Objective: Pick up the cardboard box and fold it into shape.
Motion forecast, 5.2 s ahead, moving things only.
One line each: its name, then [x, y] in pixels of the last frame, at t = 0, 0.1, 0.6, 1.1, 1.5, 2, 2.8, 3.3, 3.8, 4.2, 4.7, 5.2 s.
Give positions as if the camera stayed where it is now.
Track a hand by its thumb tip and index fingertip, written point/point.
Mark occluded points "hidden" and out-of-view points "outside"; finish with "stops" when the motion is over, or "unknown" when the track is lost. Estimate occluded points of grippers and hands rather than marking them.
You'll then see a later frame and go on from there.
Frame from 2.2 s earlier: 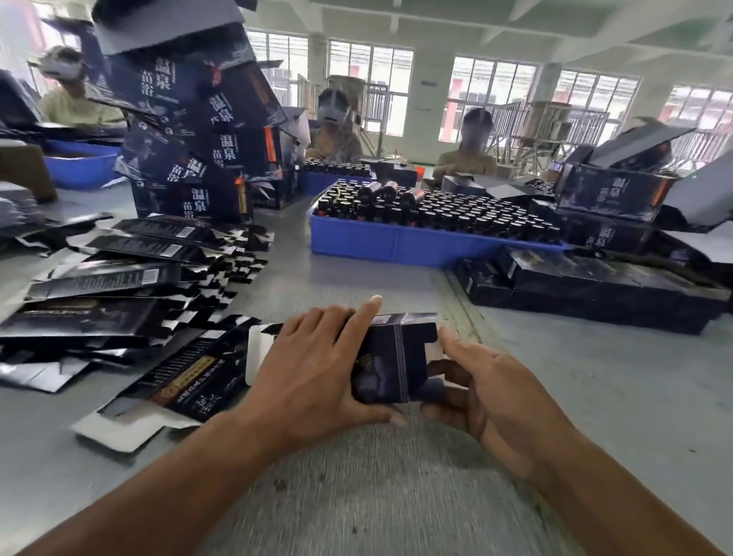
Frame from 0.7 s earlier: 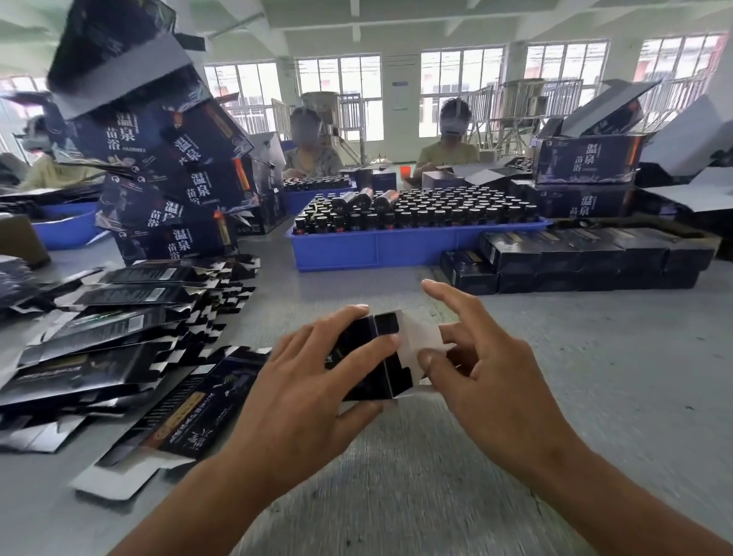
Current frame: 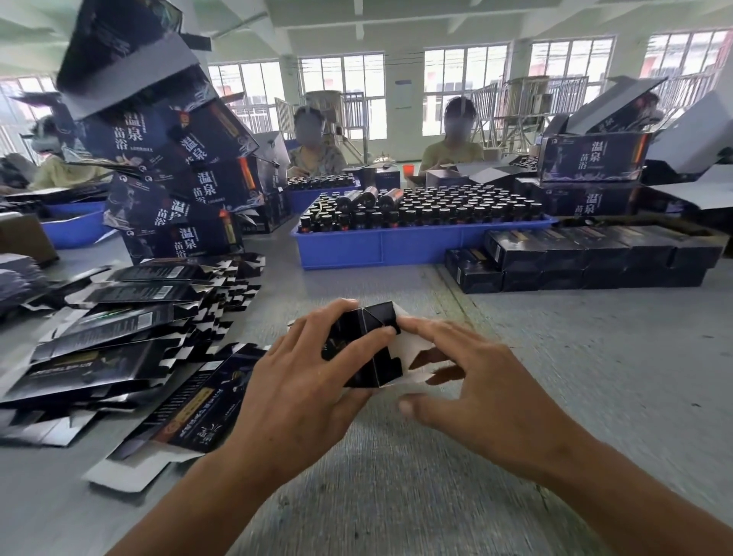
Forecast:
dark printed cardboard box: [357, 346] [360, 346] [366, 348] [375, 351] [387, 358] [383, 358] [376, 347] [394, 374] [394, 379] stops
left hand: [374, 387]/[382, 325] [377, 389]/[385, 325] [382, 391]/[393, 334] [396, 385]/[376, 291] [407, 391]/[383, 300] [406, 391]/[388, 300] [362, 328]/[323, 279] [397, 366]/[363, 294] [358, 329]/[376, 320] [365, 335]/[373, 319] [368, 332]/[367, 281] [362, 323]/[371, 300]
right hand: [390, 402]/[389, 313] [406, 373]/[395, 315] [409, 368]/[410, 311] [417, 342]/[414, 310] [414, 354]/[413, 336] [410, 356]/[409, 315] [405, 356]/[415, 317] [417, 342]/[427, 288] [438, 330]/[411, 297] [444, 319]/[427, 287] [451, 323]/[431, 300] [446, 324]/[427, 300]

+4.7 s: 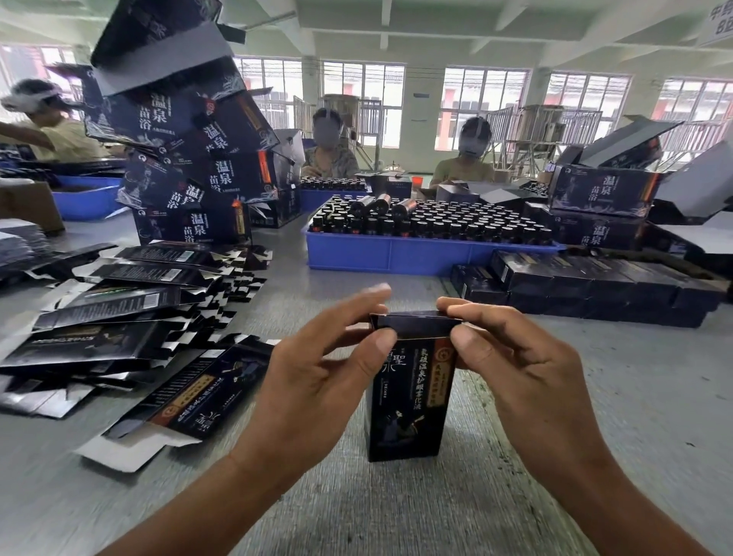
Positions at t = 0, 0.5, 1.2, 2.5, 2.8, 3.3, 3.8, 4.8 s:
dark printed cardboard box: [410, 387] [408, 387] [406, 378] [484, 269] stops
dark printed cardboard box: [186, 397] [186, 397] [186, 397] [186, 397] [186, 397] [192, 393] [347, 386] [389, 372]
left hand: [385, 336]/[389, 287] [379, 327]/[390, 305] [398, 373]/[390, 301] [385, 363]/[383, 356] [363, 369]/[359, 340] [276, 361]/[258, 341] [391, 464]/[411, 412] [423, 434]/[385, 309]
right hand: [467, 337]/[448, 312] [463, 337]/[445, 312] [434, 348]/[435, 301] [466, 305]/[481, 249] [430, 345]/[434, 310] [388, 392]/[389, 375] [443, 356]/[434, 371] [448, 352]/[440, 351]

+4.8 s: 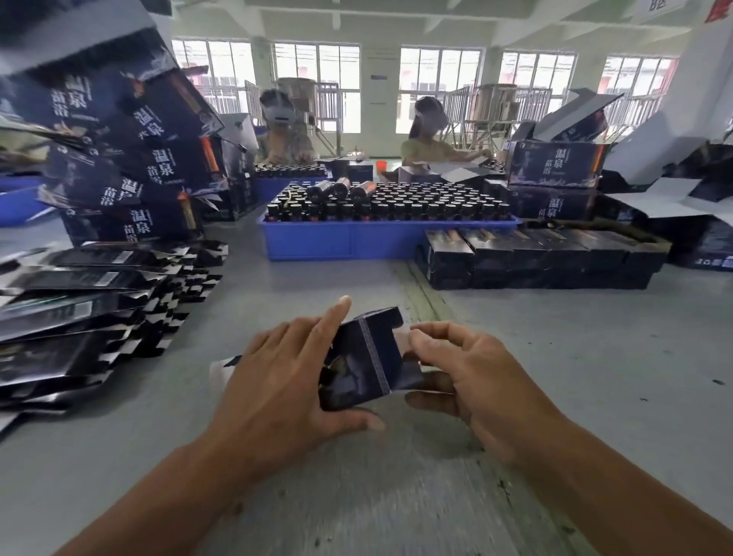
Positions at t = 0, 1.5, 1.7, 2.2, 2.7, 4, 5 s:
dark printed cardboard box: [341, 365] [338, 351] [338, 348] [335, 346] [340, 348] [360, 361] [347, 356]
left hand: [388, 424]/[341, 296] [357, 395]/[361, 330] [355, 393]/[362, 333] [346, 388]/[365, 326] [349, 390]/[372, 336] [380, 399]/[370, 296] [370, 395]/[360, 291]
right hand: [411, 335]/[403, 335] [406, 341]/[410, 278] [403, 346]/[402, 281] [380, 363]/[374, 313] [385, 371]/[383, 336] [394, 352]/[395, 347] [396, 346]/[389, 322]

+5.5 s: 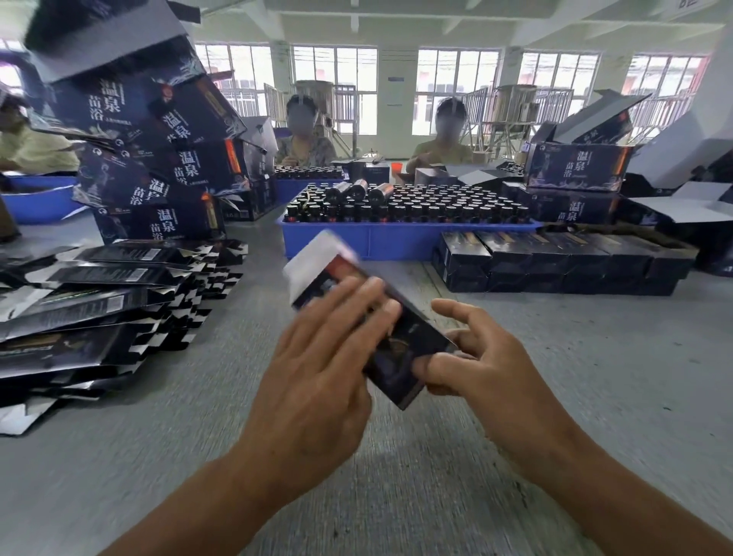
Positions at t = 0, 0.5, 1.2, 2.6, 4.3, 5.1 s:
dark printed cardboard box: [376, 330] [387, 359] [395, 372] [393, 375] [420, 267] [423, 267]
left hand: [364, 375]/[382, 298] [373, 342]/[335, 275] [363, 329]/[377, 306] [362, 338]/[379, 309] [362, 344]/[353, 310] unknown
right hand: [414, 367]/[423, 300] [421, 346]/[425, 292] [438, 325]/[416, 300] [442, 328]/[424, 308] [416, 279]/[425, 269] unknown

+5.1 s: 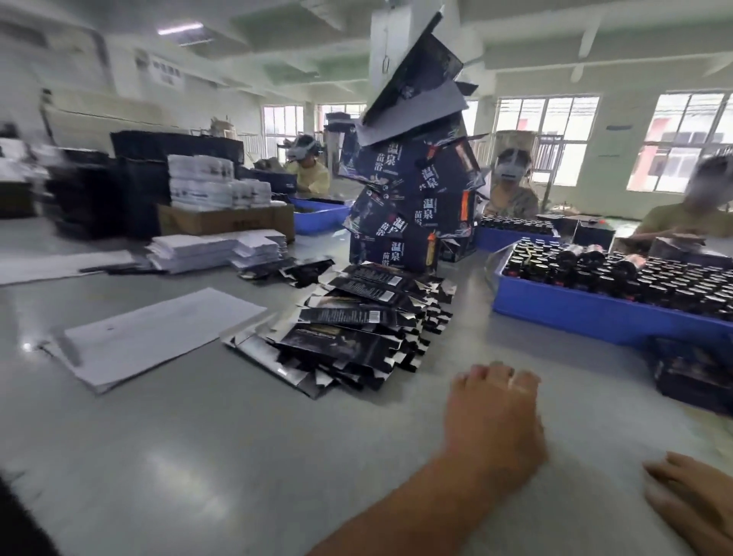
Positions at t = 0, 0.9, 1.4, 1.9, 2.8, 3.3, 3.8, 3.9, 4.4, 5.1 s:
dark printed cardboard box: [334, 345] [457, 383] [576, 483] [551, 460] [571, 450] [576, 458] [578, 462] [581, 458] [579, 446] [573, 433]

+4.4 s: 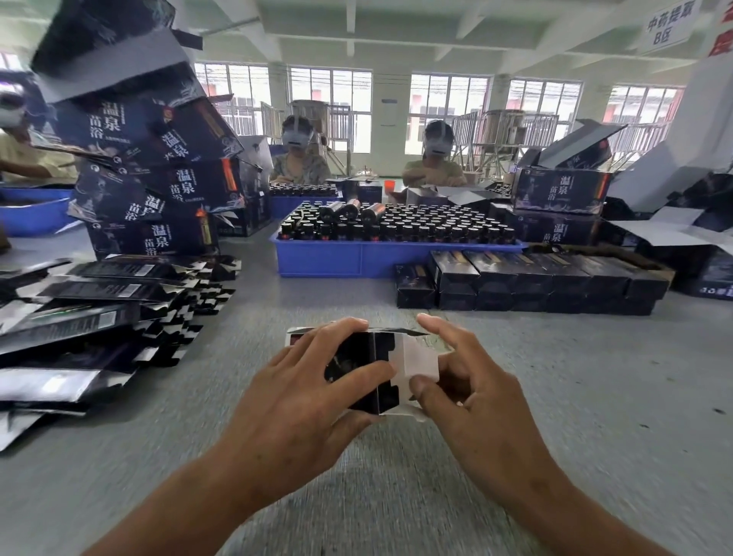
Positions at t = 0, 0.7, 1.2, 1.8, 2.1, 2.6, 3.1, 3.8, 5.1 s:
dark printed cardboard box: [353, 370] [347, 365] [357, 368] [359, 368] [369, 371] [377, 378] [375, 377] [363, 364] [384, 397]
left hand: [369, 421]/[382, 363] [357, 409]/[375, 336] [367, 410]/[392, 362] [366, 415]/[388, 358] [383, 422]/[374, 318] [404, 426]/[390, 331] [399, 427]/[382, 329] [353, 345]/[348, 313] [358, 352]/[369, 334]
right hand: [412, 380]/[417, 317] [378, 425]/[388, 332] [398, 396]/[401, 353] [419, 374]/[406, 342] [413, 380]/[404, 355] [409, 376]/[405, 369] [408, 381]/[405, 364] [386, 415]/[396, 370] [431, 359]/[408, 324]

